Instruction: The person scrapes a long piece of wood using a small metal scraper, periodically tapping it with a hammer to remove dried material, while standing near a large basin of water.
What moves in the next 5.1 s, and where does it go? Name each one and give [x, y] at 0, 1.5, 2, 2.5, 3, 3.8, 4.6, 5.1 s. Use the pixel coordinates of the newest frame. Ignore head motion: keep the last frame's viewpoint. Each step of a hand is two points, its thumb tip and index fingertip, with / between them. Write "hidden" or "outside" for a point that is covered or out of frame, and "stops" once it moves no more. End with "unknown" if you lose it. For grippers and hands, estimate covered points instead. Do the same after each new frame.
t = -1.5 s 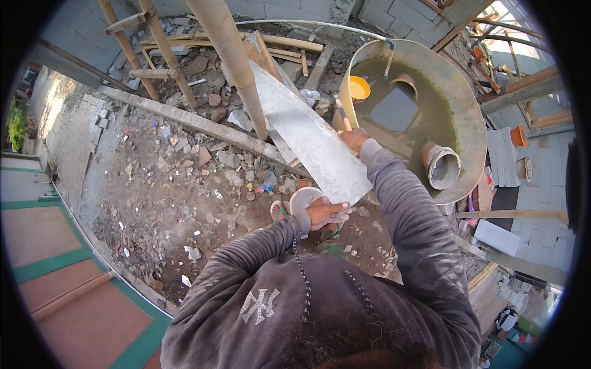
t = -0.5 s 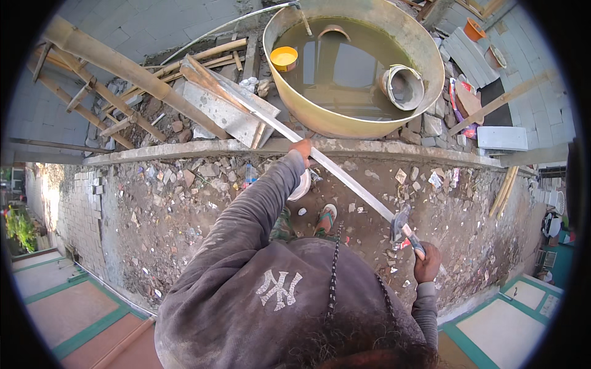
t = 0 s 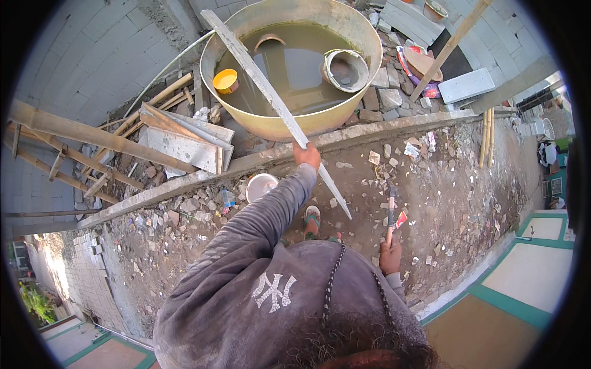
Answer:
claw hammer: [391, 210] [342, 179] [334, 178] [335, 172] [332, 168] [335, 163] [353, 131] [349, 119]
long grey cement-coated plank: [280, 109] [317, 91] [308, 86] [308, 86] [297, 85] [304, 117] [298, 115] [305, 149]
left hand: [311, 143]/[302, 135] [327, 161]/[302, 148] [321, 162]/[299, 151] [322, 161]/[305, 153] [319, 158]/[301, 151] [326, 33]/[315, 35] [326, 73]/[308, 57] [350, 83]/[328, 75]
right hand: [382, 241]/[386, 234] [356, 206]/[356, 192] [347, 207]/[347, 193] [351, 201]/[350, 192] [343, 200]/[346, 197] [348, 189]/[355, 192] [361, 170]/[365, 175] [353, 154]/[359, 160]

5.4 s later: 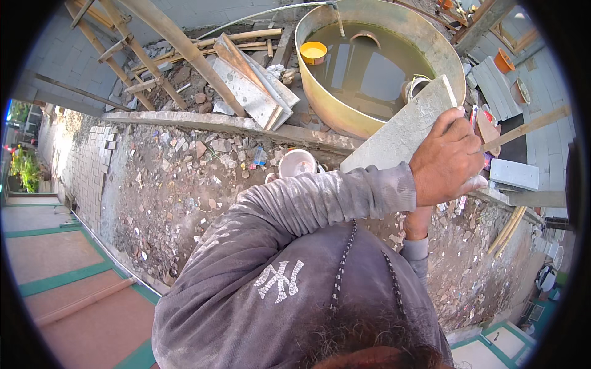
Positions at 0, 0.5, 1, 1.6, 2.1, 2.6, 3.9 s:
long grey cement-coated plank: [402, 134] [423, 116] [435, 164] [421, 193] [414, 198] [415, 192] [426, 139]
brown plank with cement patches: [245, 74] [245, 74] [245, 74] [238, 51] [239, 55] [233, 67] [224, 60]
speckled whitish plank: [245, 94] [245, 94] [245, 94] [245, 94] [235, 57] [225, 70] [232, 113]
left hand: [477, 187]/[474, 167] [450, 157]/[443, 147] [307, 164]/[297, 167] [282, 117]/[280, 111] [270, 115]/[263, 113] [260, 114]/[250, 114] [261, 97]/[260, 105]
right hand: [408, 180]/[413, 174] [411, 166]/[415, 162] [431, 158]/[434, 182] [437, 179]/[428, 199] [434, 174]/[427, 193] [424, 165]/[417, 184] [398, 97]/[403, 117]

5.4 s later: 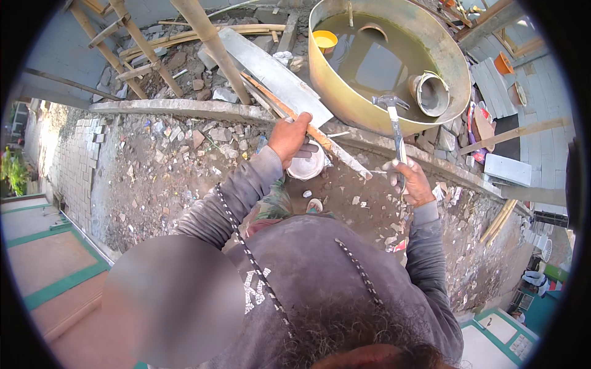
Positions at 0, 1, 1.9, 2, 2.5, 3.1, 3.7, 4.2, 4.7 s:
claw hammer: [396, 129] [391, 271] [379, 278] [378, 294] [377, 305] [345, 285] [388, 313] [335, 291] [395, 299]
brown plank with cement patches: [309, 129] [405, 270] [339, 233] [343, 234] [360, 242] [331, 242] [327, 238] [334, 242] [329, 236]
left hand: [312, 118]/[314, 131] [447, 225]/[430, 191] [350, 213]/[353, 190] [355, 217]/[358, 194] [374, 232]/[375, 208] [324, 211]/[329, 192] [314, 204]/[320, 189] [318, 207]/[325, 197] [321, 199]/[327, 190]
right hand: [396, 161]/[393, 161] [406, 252]/[388, 244] [348, 297]/[348, 295] [351, 318]/[353, 316] [366, 333]/[367, 333] [342, 314]/[336, 313] [349, 325]/[338, 323] [333, 314]/[332, 317] [358, 318]/[351, 322]

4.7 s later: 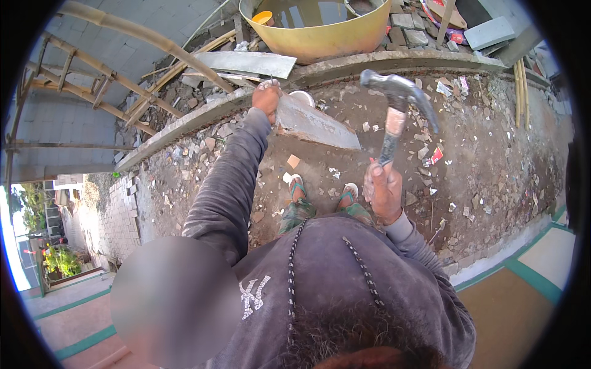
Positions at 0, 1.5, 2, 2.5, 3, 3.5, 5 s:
claw hammer: [394, 123] [422, 115] [414, 129] [381, 113] [382, 68] [389, 45] [385, 67]
brown plank with cement patches: [314, 124] [320, 118] [329, 114] [336, 110] [335, 99] stops
left hand: [281, 89]/[283, 81] [290, 77]/[289, 71] [299, 73]/[300, 69] [315, 61]/[311, 60] [331, 69]/[333, 56] [332, 72]/[329, 57] [309, 72]/[304, 69]
right hand: [368, 169]/[368, 186] [398, 156]/[386, 176] [392, 154]/[381, 176] [377, 152]/[377, 176] [395, 102]/[398, 120] [400, 76]/[410, 93] [382, 93]/[387, 108]

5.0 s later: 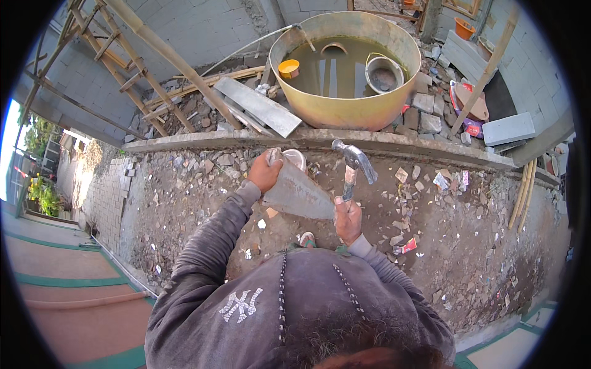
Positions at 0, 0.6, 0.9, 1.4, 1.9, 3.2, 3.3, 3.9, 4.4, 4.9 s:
claw hammer: [351, 173] [276, 180] [372, 197] [352, 198] [288, 171] [335, 182] [277, 176] [294, 197] [332, 202] [323, 206]
brown plank with cement patches: [297, 192] [287, 193] [279, 193] [279, 186] [279, 182] [277, 186] [278, 194] [274, 197] [277, 196] [279, 195]
left hand: [279, 161]/[278, 155] [259, 164]/[260, 159] [253, 172]/[250, 159] [253, 169]/[246, 149] [253, 168]/[245, 148] [254, 177]/[244, 153] [253, 178]/[242, 154] [245, 181]/[237, 167] [248, 171]/[240, 169] [243, 173]/[237, 172]
right hand: [336, 200]/[338, 214] [288, 207]/[289, 218] [332, 206]/[321, 217] [307, 203]/[304, 217] [295, 196]/[294, 208] [301, 195]/[296, 211] [289, 194]/[290, 210] [298, 219]/[299, 227] [322, 216]/[326, 216] [321, 217]/[318, 220]

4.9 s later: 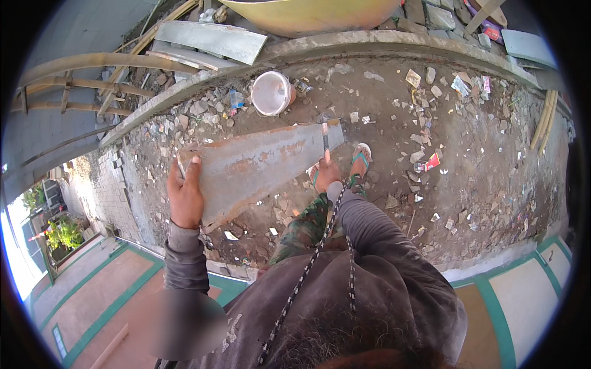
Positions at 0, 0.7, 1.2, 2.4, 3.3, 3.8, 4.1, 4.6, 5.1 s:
claw hammer: [326, 138] [338, 140] [372, 119] [463, 84] [349, 151] [403, 134] [375, 137] [337, 153] [366, 148]
brown plank with cement patches: [259, 166] [260, 185] [246, 165] [399, 153] [331, 164] [335, 161] [339, 160] [348, 157] [355, 149]
left hand: [194, 160]/[190, 155] [205, 189]/[201, 174] [111, 258]/[104, 229] [340, 143]/[394, 42] [267, 149]/[261, 143] [265, 147]/[261, 144] [272, 146]/[269, 143] [277, 142]/[268, 141] [298, 109]/[281, 109]
right hand: [326, 154]/[323, 158] [324, 156]/[323, 162] [382, 112]/[366, 101] [451, 127]/[443, 121] [361, 191]/[355, 196] [381, 174]/[366, 193] [376, 169]/[369, 197] [359, 181]/[368, 201] [383, 182]/[392, 199]

